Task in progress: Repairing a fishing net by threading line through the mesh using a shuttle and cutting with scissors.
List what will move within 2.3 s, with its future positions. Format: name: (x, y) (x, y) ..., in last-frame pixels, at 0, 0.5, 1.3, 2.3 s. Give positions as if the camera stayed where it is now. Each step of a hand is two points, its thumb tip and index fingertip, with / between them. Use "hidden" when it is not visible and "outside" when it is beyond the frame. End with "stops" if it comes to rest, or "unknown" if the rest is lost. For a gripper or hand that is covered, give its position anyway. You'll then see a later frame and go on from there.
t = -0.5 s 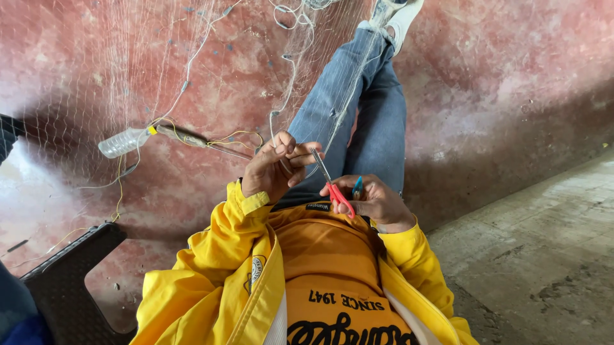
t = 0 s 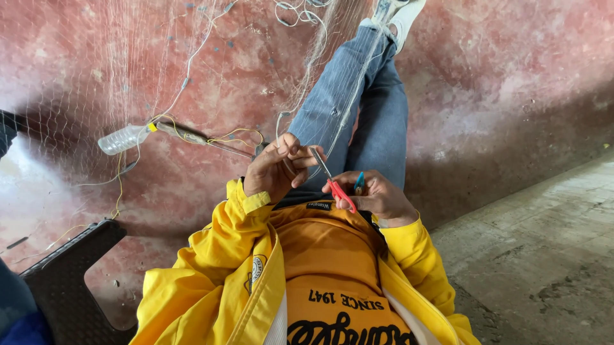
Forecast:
red-handled scissors: (333, 183) (339, 190) (356, 153) (355, 150)
blue netting shuttle: (360, 182) (365, 194) (369, 178) (365, 176)
left hand: (286, 146)/(291, 151) (282, 143)/(288, 146) (299, 158)/(306, 154) (307, 158)/(314, 153)
right hand: (339, 207)/(329, 191) (345, 218)/(334, 198) (363, 156)/(363, 142) (364, 151)/(361, 140)

